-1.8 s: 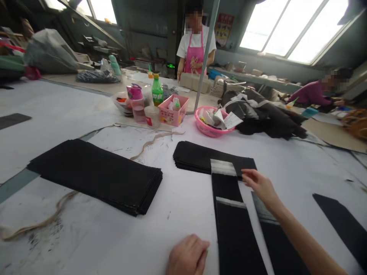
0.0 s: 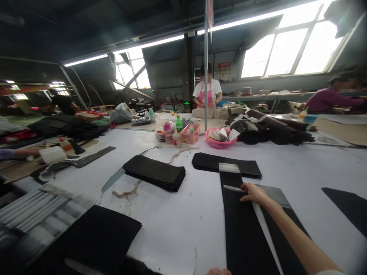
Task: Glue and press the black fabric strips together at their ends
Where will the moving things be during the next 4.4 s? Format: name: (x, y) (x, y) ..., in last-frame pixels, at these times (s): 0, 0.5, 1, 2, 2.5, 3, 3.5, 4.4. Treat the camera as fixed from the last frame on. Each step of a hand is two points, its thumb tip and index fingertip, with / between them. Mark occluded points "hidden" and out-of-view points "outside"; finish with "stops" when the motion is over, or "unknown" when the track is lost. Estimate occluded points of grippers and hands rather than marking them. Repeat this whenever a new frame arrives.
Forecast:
bundle of black fabric strips with glued ends: (245, 233) (222, 259) (222, 267) outside outside outside outside outside
right hand: (242, 199)/(242, 190) (225, 218)/(222, 214) (217, 222)/(216, 222) (217, 221)/(215, 223) (218, 220)/(213, 222) (219, 221)/(213, 222) (218, 223)/(215, 222) (222, 224)/(220, 224)

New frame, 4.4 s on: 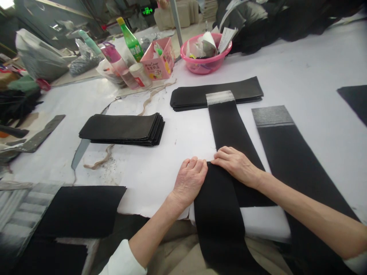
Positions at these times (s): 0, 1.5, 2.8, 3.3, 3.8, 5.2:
bundle of black fabric strips with glued ends: (220, 218) (222, 218) (219, 211) (220, 206) (220, 210) (215, 211)
left hand: (203, 170)/(206, 161) (207, 171)/(214, 160) (211, 170)/(218, 160) (212, 170)/(219, 159) (209, 171)/(217, 160) (195, 171)/(199, 162)
right hand: (215, 164)/(212, 163) (223, 161)/(220, 163) (229, 163)/(221, 162) (234, 160)/(222, 159) (231, 165)/(219, 160) (211, 167)/(202, 161)

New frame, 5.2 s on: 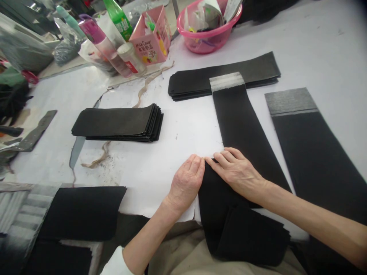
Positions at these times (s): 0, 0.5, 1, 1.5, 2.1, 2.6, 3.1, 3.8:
bundle of black fabric strips with glued ends: (225, 215) (225, 214) (223, 213) (225, 214) (225, 217) (235, 213) (215, 216) (199, 219)
bundle of black fabric strips with glued ends: (245, 136) (245, 136) (245, 136) (245, 136) (245, 136) (245, 136) (245, 136) (246, 151)
left hand: (200, 170)/(205, 160) (198, 169)/(203, 161) (198, 170)/(203, 160) (193, 171)/(199, 162) (189, 173)/(193, 164) (211, 179)/(210, 186) (197, 195)/(193, 200) (178, 197)/(180, 192)
right hand: (218, 165)/(208, 159) (218, 165)/(207, 158) (218, 165)/(207, 158) (221, 164)/(209, 158) (217, 165)/(223, 165) (223, 182)/(231, 183) (258, 168)/(261, 176) (257, 137)/(272, 140)

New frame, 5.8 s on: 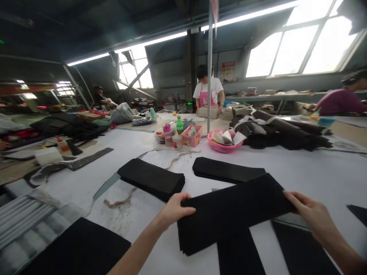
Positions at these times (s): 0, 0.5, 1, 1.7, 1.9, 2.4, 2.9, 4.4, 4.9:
bundle of black fabric strips with glued ends: (234, 212) (231, 167) (229, 174) (236, 166) (232, 167) (216, 137) (188, 165) hidden (151, 174)
stack of black fabric strips: (228, 171) (228, 171) (228, 171) (236, 171) (233, 170) (217, 140) (186, 169) hidden (150, 180)
left hand: (196, 212)/(194, 206) (207, 152)/(202, 149) (203, 163)/(200, 155) (231, 166)/(228, 147) (236, 168)/(238, 159) (219, 121)/(216, 117) (155, 119)/(152, 118) unknown
right hand: (284, 194)/(282, 195) (272, 172)/(272, 179) (262, 177)/(271, 181) (249, 167)/(255, 171) (244, 168)/(243, 168) (207, 174)/(209, 172) (207, 193)/(203, 190) unknown

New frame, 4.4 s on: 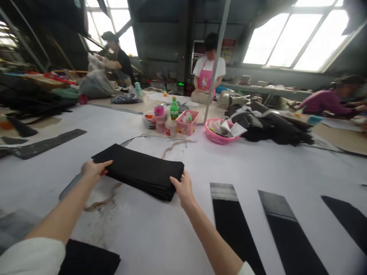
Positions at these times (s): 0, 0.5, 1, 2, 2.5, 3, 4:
bundle of black fabric strips with glued ends: (235, 231) (235, 231) outside outside outside outside outside

